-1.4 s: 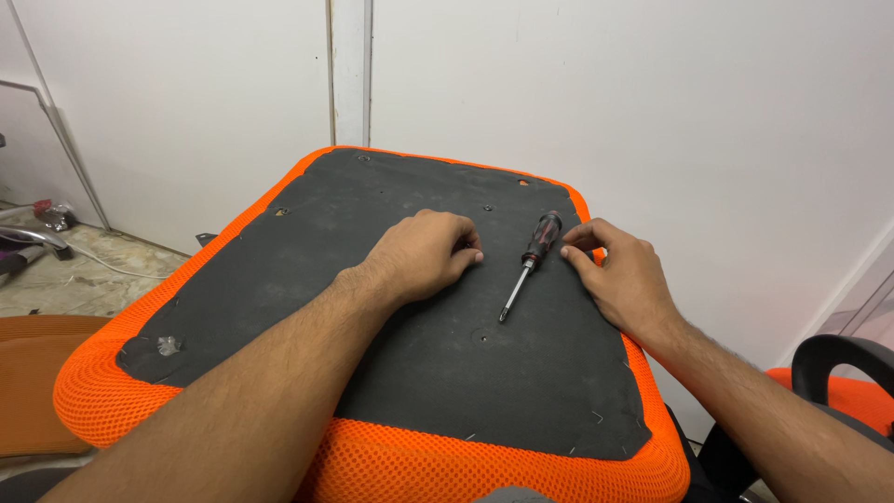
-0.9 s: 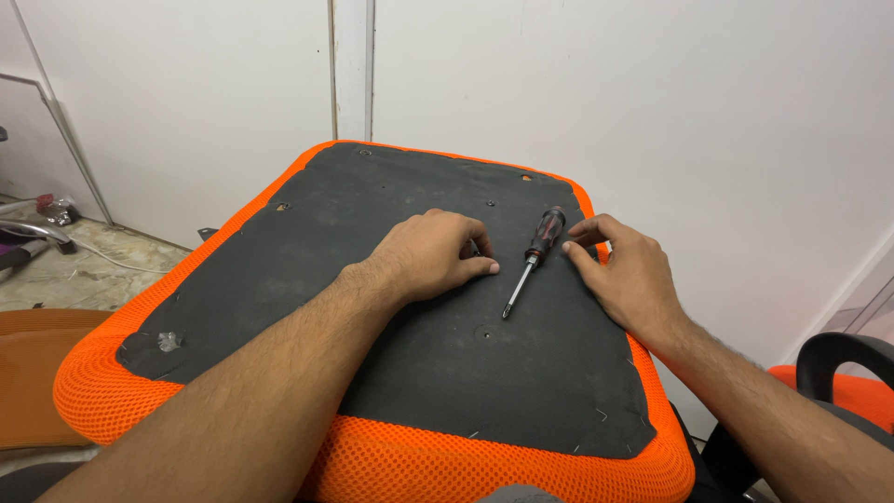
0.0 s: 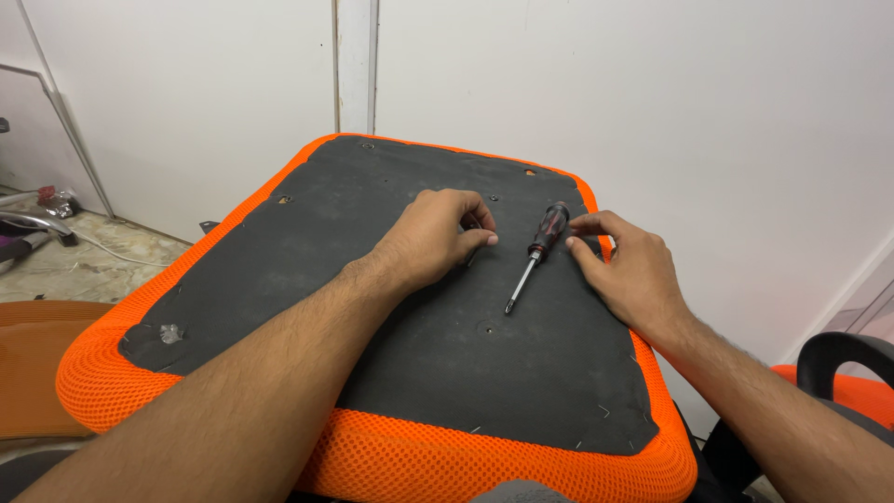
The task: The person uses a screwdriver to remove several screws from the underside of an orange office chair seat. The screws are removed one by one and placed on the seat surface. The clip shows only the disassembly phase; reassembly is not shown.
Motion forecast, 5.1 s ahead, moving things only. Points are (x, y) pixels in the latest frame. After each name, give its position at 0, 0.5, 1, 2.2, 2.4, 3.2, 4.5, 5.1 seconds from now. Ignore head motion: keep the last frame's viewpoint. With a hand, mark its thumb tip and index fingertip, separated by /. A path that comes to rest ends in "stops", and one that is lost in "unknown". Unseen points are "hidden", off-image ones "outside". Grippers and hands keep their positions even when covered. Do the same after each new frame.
silver screw: hidden (470, 218) (473, 231) (487, 239) (496, 244) hidden (493, 244) hidden
left hand: (493, 236)/(484, 235) (475, 223)/(481, 216) (472, 225)/(481, 220) (495, 250)/(496, 239) (502, 258)/(500, 245) (516, 275)/(516, 269) (503, 262)/(498, 249) (500, 260)/(495, 255)

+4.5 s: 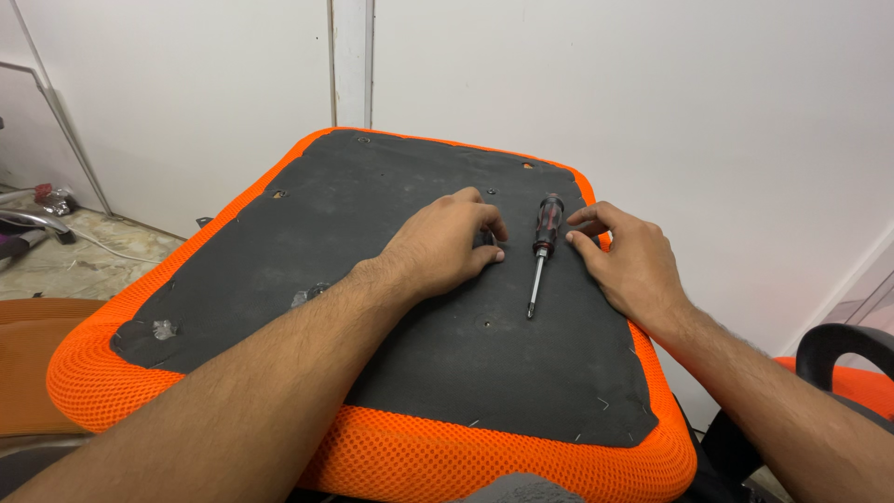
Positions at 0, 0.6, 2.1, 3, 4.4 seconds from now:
left hand: (500, 256)/(495, 243) (497, 254)/(492, 249) (497, 257)/(492, 248) (496, 258)/(493, 247) (496, 279)/(491, 215)
right hand: (574, 239)/(574, 228) (575, 237)/(571, 221) (575, 238)/(573, 224) (571, 240)/(566, 234) (587, 228)/(592, 227)

